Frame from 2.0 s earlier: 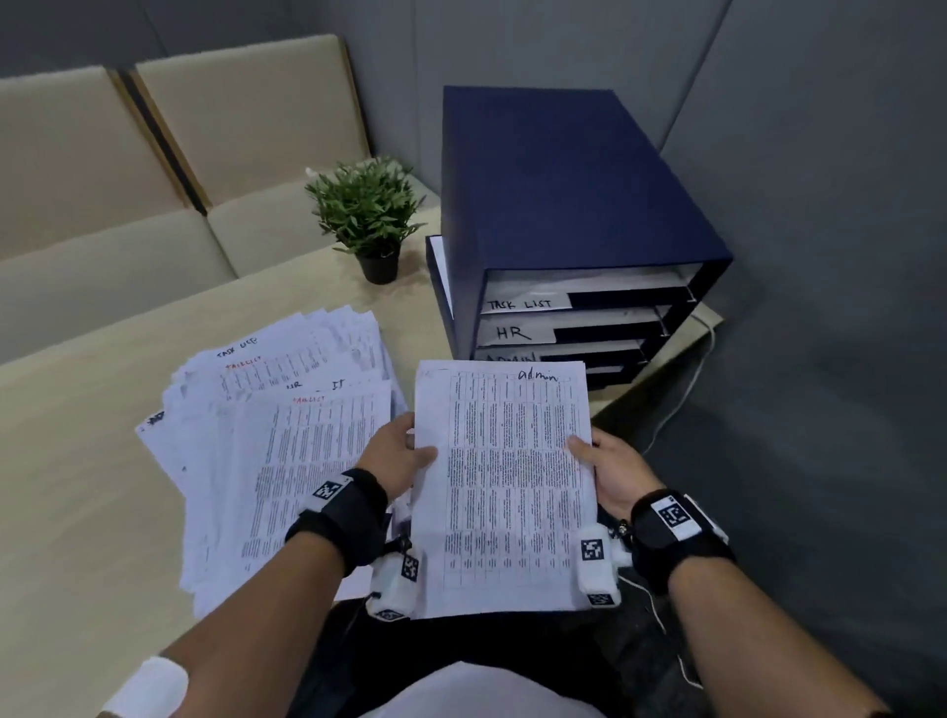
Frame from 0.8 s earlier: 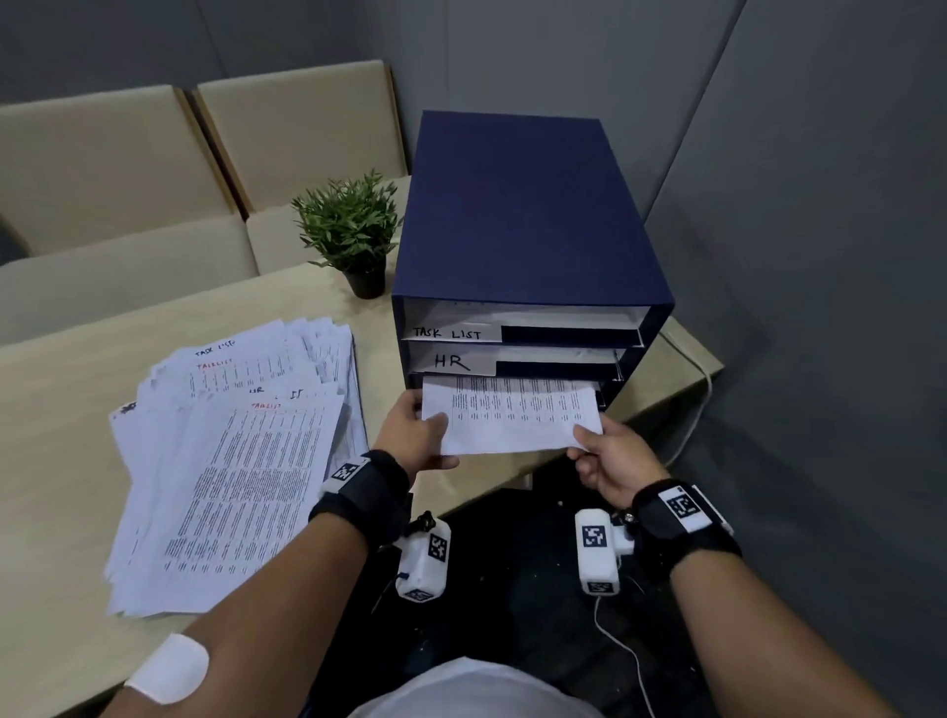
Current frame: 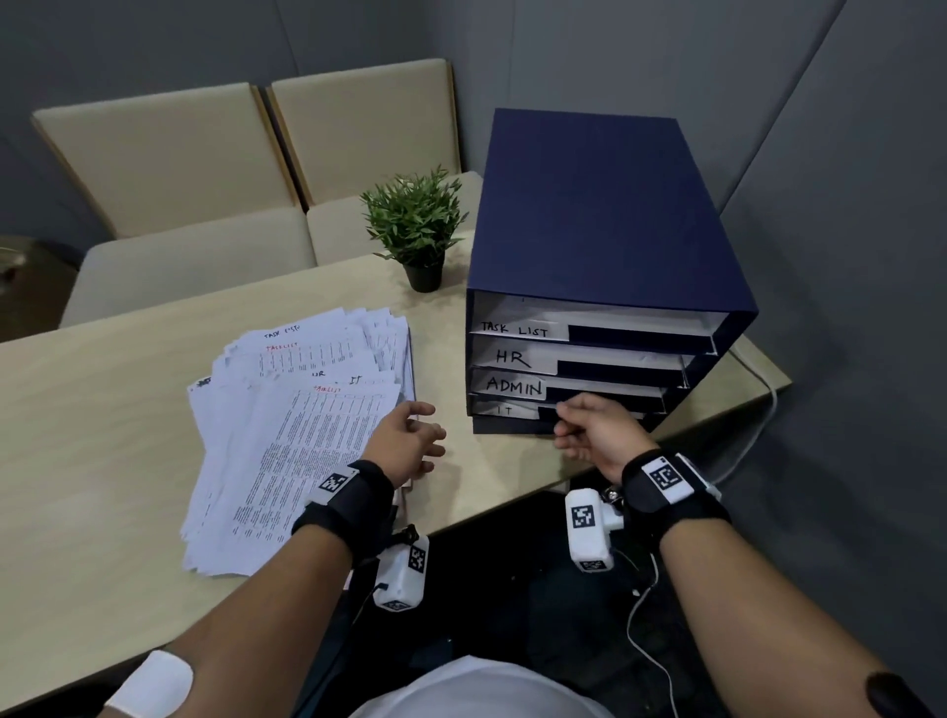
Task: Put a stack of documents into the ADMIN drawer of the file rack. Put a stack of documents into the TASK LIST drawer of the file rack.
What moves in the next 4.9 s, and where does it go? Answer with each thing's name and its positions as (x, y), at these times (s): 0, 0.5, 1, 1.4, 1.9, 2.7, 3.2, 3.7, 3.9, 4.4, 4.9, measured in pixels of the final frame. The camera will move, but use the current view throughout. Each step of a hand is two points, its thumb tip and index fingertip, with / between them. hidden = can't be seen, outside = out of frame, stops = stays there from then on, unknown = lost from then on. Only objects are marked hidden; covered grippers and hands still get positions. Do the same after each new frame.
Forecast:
paper stack with red TASKLIST heading: (303, 462) (329, 472) (324, 474) (326, 489) (345, 475) (356, 468) (474, 509) (556, 518) (557, 533) (558, 539) (576, 476)
left hand: (434, 426)/(434, 412) (286, 450)/(287, 433) (258, 485)/(259, 455) (260, 492)/(252, 472) (259, 495)/(255, 483) (278, 425)/(283, 402) (405, 426)/(419, 427) (481, 445)/(490, 455) (482, 465)/(485, 477) (482, 482)/(484, 497) (504, 450)/(510, 441)
right hand: (557, 407)/(560, 412) (388, 454)/(394, 455) (347, 471)/(382, 466) (357, 487)/(383, 478) (387, 469)/(384, 477) (409, 466)/(400, 450) (554, 481)/(542, 473) (637, 475)/(624, 479) (628, 488)/(616, 489) (626, 492)/(614, 493) (661, 440)/(645, 430)

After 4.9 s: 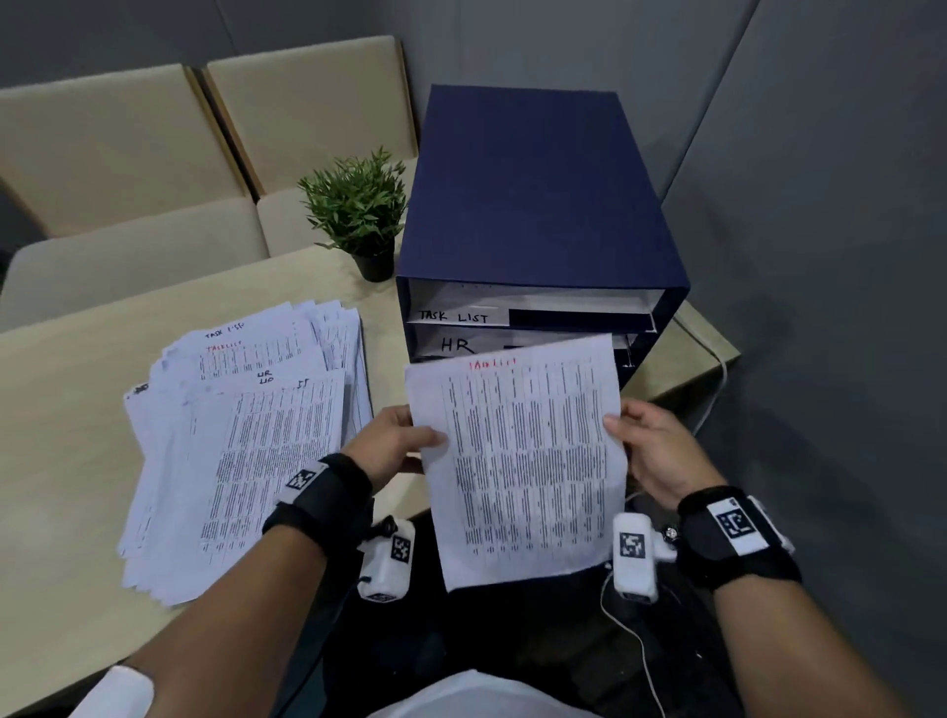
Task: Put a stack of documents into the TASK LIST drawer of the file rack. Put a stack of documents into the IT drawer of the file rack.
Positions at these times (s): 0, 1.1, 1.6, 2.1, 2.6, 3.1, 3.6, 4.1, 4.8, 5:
paper stack with red TASKLIST heading: (524, 462) (536, 324) hidden hidden hidden hidden hidden hidden hidden hidden
paper stack marked IT at top right: (259, 471) (259, 471) (259, 471) (259, 471) (272, 477) (270, 476) (308, 461) (313, 444) (481, 531) (510, 506)
left hand: (447, 442)/(455, 432) (446, 323)/(443, 315) (411, 340)/(414, 333) (314, 391)/(318, 377) (194, 475)/(197, 452) (194, 494)/(194, 458) (191, 494)/(196, 461) (206, 423)/(214, 403) (401, 488)/(411, 473) (429, 481)/(433, 465)
right hand: (604, 421)/(588, 412) (611, 343)/(605, 334) (599, 289)/(590, 276) (422, 358)/(427, 365) (301, 466)/(328, 463) (310, 490)/(315, 489) (345, 476)/(338, 468) (357, 472)/(355, 453) (548, 519)/(538, 514) (582, 498)/(572, 491)

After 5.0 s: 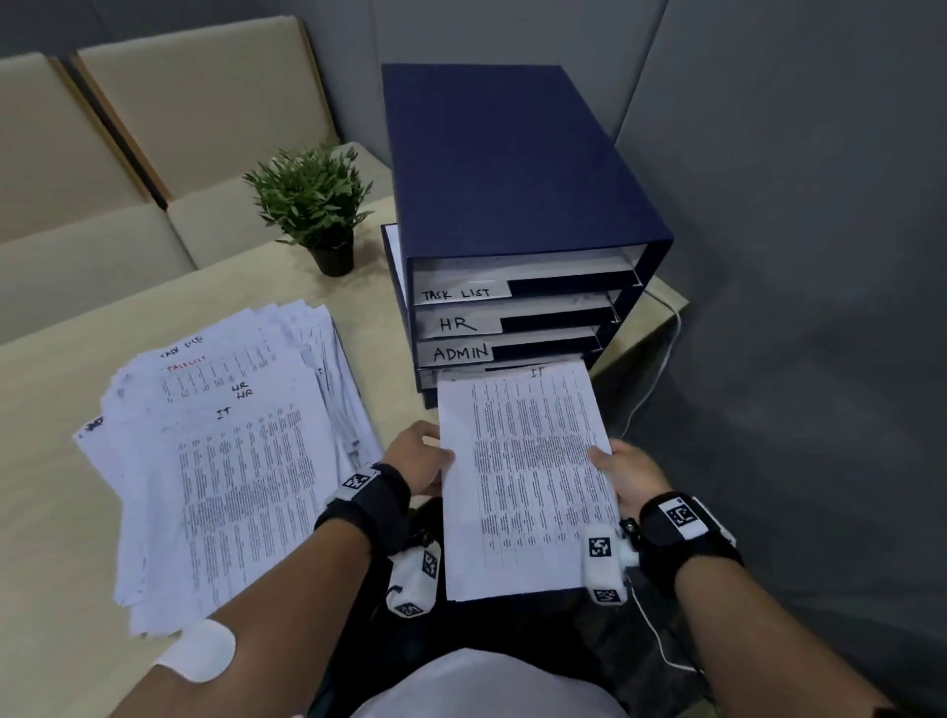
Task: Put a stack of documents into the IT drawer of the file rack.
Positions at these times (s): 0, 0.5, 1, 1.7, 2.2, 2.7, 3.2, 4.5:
paper stack marked IT at top right: (522, 471) (508, 414) (511, 385) hidden hidden hidden hidden hidden
paper stack marked IT at top center: (240, 496) (240, 496) (240, 496) (240, 496) (240, 496) (228, 507) (258, 489) (286, 501)
left hand: (447, 460)/(448, 444) (440, 432)/(441, 417) (456, 392)/(452, 390) (394, 425)/(393, 413) (236, 484)/(233, 471) (187, 529)/(180, 501) (168, 513)/(149, 486) (219, 477)/(189, 438)
right hand: (590, 450)/(578, 445) (563, 414)/(554, 407) (568, 384)/(560, 381) (525, 384)/(522, 382) (358, 457)/(363, 454) (299, 495)/(323, 479) (352, 483)/(336, 477) (386, 488)/(378, 490)

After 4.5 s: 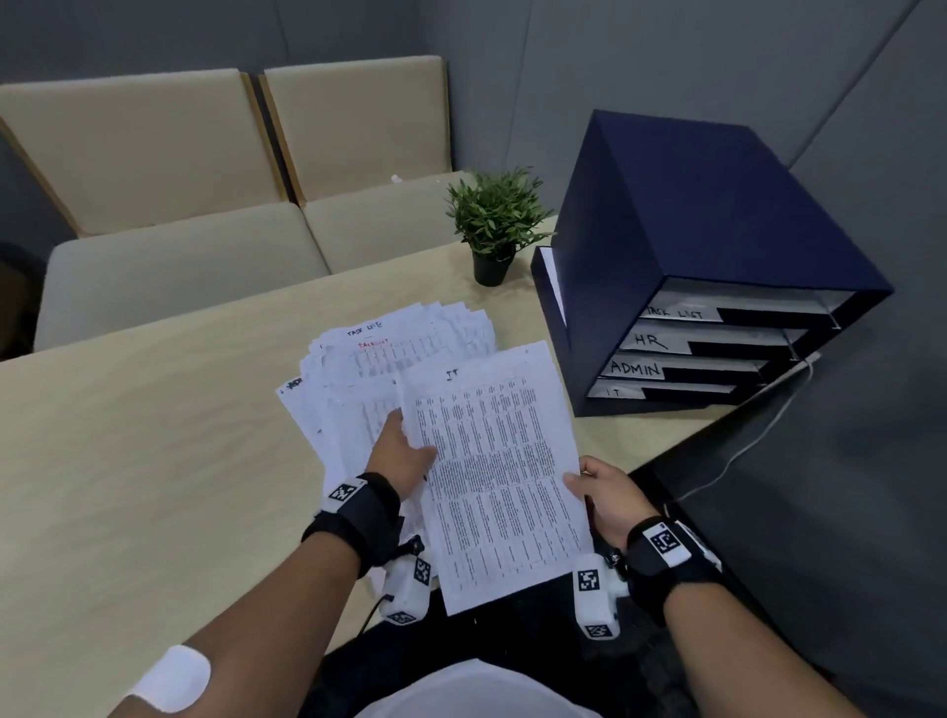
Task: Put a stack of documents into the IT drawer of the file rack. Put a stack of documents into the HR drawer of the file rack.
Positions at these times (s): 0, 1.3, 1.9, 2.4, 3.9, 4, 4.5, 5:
paper stack marked IT at top center: (493, 474) (677, 419) (655, 396) hidden hidden hidden hidden hidden
paper stack marked HR: (363, 429) (363, 429) (363, 429) (363, 429) (447, 453) (448, 452) (517, 442) (615, 465)
left hand: (435, 443)/(401, 407) (619, 421)/(616, 410) (598, 422)/(587, 407) (537, 443)/(528, 429) (362, 431)/(314, 408) (366, 429)/(325, 410) (485, 385)/(489, 361) (607, 398)/(603, 390)
right hand: (564, 479)/(558, 479) (717, 452)/(706, 450) (702, 395)/(695, 397) (691, 391)/(682, 395) (513, 448)/(506, 443) (513, 450)/(504, 443) (576, 436)/(584, 401) (713, 432)/(696, 414)

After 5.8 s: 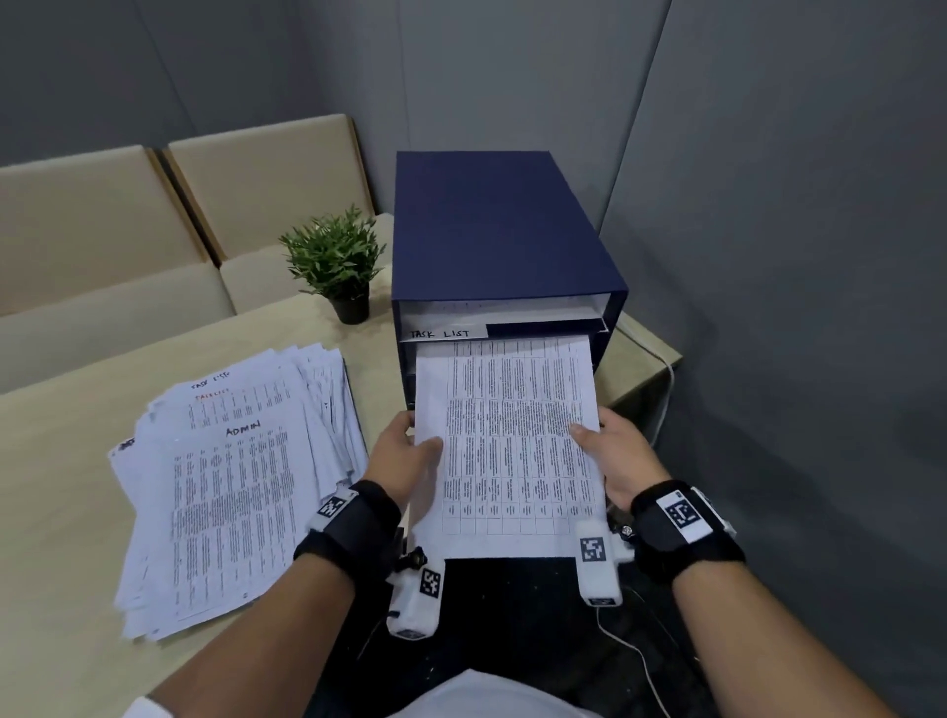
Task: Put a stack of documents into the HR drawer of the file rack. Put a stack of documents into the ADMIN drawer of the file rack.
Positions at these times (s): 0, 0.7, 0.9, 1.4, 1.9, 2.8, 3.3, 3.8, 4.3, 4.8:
paper stack marked HR: (507, 437) (511, 399) (508, 381) hidden hidden hidden hidden hidden hidden hidden
paper stack marked ADMIN in capitals: (234, 511) (234, 511) (234, 511) (234, 511) (234, 511) (238, 513) (238, 504) (275, 493) (309, 466) (264, 472)
left hand: (438, 440)/(440, 422) (441, 419)/(442, 392) (443, 392)/(445, 370) (415, 353)/(433, 362) (364, 399)/(370, 395) (183, 535)/(175, 513) (158, 524)/(140, 497) (167, 516)/(161, 517) (149, 537)/(170, 512) (192, 469)/(188, 464)
right hand: (571, 428)/(558, 412) (570, 387)/(563, 373) (568, 401)/(555, 392) (556, 348)/(559, 342) (462, 397)/(465, 398) (297, 506)/(315, 494) (325, 492)/(323, 499) (355, 479)/(357, 477) (383, 467)/(377, 464) (327, 467)/(334, 462)

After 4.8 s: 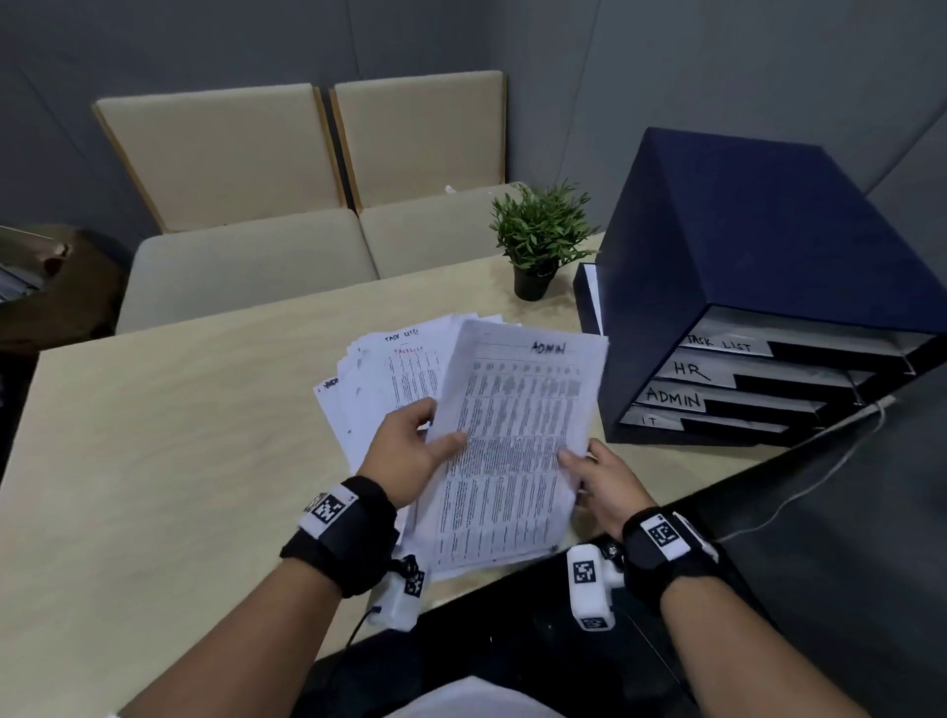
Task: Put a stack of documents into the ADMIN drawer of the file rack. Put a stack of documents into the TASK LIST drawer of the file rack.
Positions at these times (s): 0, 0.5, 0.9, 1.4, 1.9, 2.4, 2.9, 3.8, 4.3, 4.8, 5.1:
paper stack marked ADMIN in capitals: (511, 449) (595, 490) (711, 524) (750, 489) (745, 445) (742, 415) hidden hidden hidden hidden hidden
second paper stack with red TASKLIST heading: (414, 382) (414, 382) (414, 382) (414, 382) (414, 382) (414, 382) (414, 382) (414, 382) (449, 411) (472, 425) (480, 422)
left hand: (463, 436)/(457, 429) (526, 446)/(525, 427) (646, 482)/(631, 458) (681, 461)/(669, 441) (676, 429)/(665, 412) (671, 411)/(667, 397) (638, 423)/(626, 414) (411, 467)/(400, 446) (411, 476)/(395, 451) (413, 476)/(395, 454) (412, 465)/(391, 446)
right hand: (556, 453)/(557, 448) (663, 484)/(647, 468) (787, 511)/(769, 500) (819, 476)/(806, 466) (804, 447)/(785, 431) (797, 432)/(791, 423) (778, 405)/(775, 403) (528, 441)/(533, 438) (506, 443)/(527, 428) (538, 455)/(555, 454) (554, 454)/(546, 448)

